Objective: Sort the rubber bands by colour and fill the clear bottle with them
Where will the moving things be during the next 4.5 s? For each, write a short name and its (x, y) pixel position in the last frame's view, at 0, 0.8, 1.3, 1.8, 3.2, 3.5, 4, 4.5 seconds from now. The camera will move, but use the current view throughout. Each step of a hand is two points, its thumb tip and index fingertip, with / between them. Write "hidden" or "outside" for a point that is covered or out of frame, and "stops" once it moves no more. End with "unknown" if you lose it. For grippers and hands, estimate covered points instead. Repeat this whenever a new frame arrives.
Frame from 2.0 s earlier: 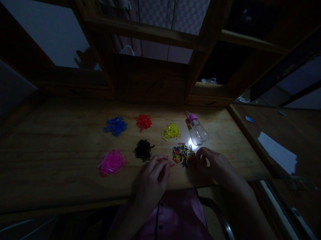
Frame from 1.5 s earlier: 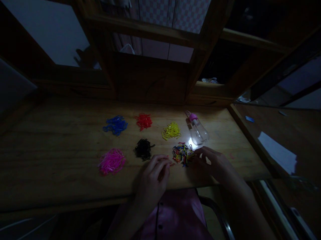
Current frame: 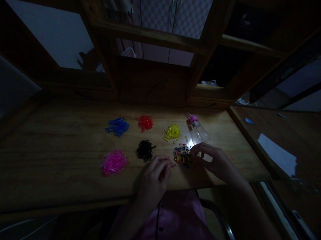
right hand: (196, 157)/(191, 155) (196, 159)/(193, 159) (196, 158)/(194, 157) (196, 155)/(190, 151) (197, 153)/(193, 148) (199, 154)/(198, 151) (201, 154)/(195, 150) (196, 156)/(191, 150)

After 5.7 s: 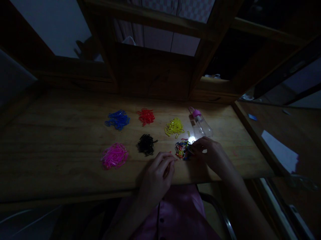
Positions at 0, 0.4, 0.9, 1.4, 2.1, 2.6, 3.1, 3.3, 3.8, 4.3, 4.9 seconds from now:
right hand: (196, 148)/(193, 148) (198, 149)/(197, 148) (200, 146)/(195, 140) (196, 147)/(195, 145) (194, 146)/(190, 144) (193, 141)/(192, 139) (195, 147)/(189, 145) (194, 147)/(188, 146) (193, 147)/(191, 146) (193, 148)/(192, 145) (198, 146)/(195, 146)

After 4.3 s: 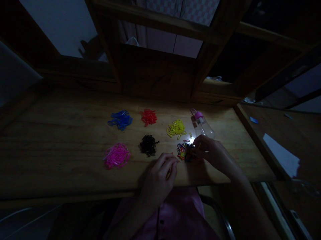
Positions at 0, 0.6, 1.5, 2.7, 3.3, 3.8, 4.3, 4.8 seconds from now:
small bunch of yellow rubber bands: hidden hidden hidden (198, 137) (195, 129) (181, 129) hidden hidden
right hand: (195, 150)/(194, 147) (200, 149)/(197, 148) (199, 145)/(188, 142) (199, 141)/(200, 139) (198, 132)/(193, 125) (190, 133)/(187, 133) (196, 138)/(193, 135) (186, 155)/(179, 153)

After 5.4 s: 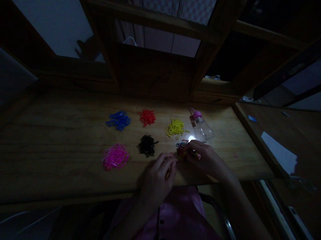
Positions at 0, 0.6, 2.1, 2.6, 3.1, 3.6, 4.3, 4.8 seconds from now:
red rubber band: hidden hidden hidden hidden hidden (174, 162) (176, 156) (172, 148)
left hand: (174, 165)/(180, 164) (174, 165)/(179, 164) (174, 164)/(179, 164) (168, 162)/(174, 159) (166, 161)/(171, 158) (168, 162)/(172, 160) (173, 162)/(176, 154) (166, 150)/(171, 144)
right hand: (189, 154)/(185, 154) (186, 155)/(179, 151) (190, 127)/(183, 120) (184, 158)/(176, 151) (184, 156)/(181, 155) (197, 153)/(193, 145) (210, 151)/(206, 147) (213, 155)/(207, 149)

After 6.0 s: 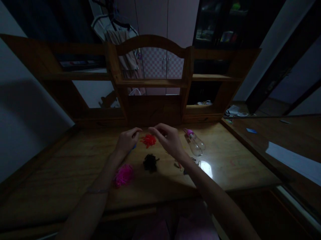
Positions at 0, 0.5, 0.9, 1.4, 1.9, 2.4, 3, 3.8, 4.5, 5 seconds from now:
left hand: (138, 133)/(142, 131) (141, 135)/(144, 135) (141, 136)/(145, 135) (141, 137)/(145, 136) (142, 137)/(146, 136) (171, 150)/(176, 147) (193, 161)/(194, 159) (194, 161)/(195, 160) (194, 157)/(194, 158) (197, 153)/(197, 153)

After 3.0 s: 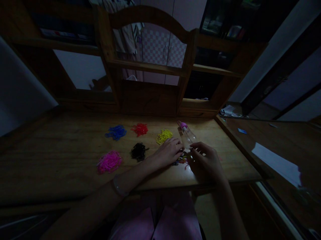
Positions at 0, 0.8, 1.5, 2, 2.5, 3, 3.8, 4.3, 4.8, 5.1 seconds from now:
small bunch of black rubber bands: (191, 148) (196, 148) (197, 149) (188, 149) (187, 141) (185, 139) (139, 147) (144, 149) hidden hidden
left hand: (183, 153)/(184, 152) (184, 153)/(185, 153) (184, 149)/(184, 150) (188, 145)/(188, 145) (185, 143)/(189, 140) (183, 139)/(185, 137) (135, 150)/(140, 147) (141, 152)/(145, 149) (156, 155)/(161, 152) (168, 154)/(177, 150)
right hand: (194, 150)/(191, 148) (200, 149)/(196, 148) (199, 150)/(197, 149) (189, 149)/(189, 149) (189, 146)/(186, 141) (188, 148)/(185, 140) (199, 150)/(195, 152) (198, 151)/(193, 155) stops

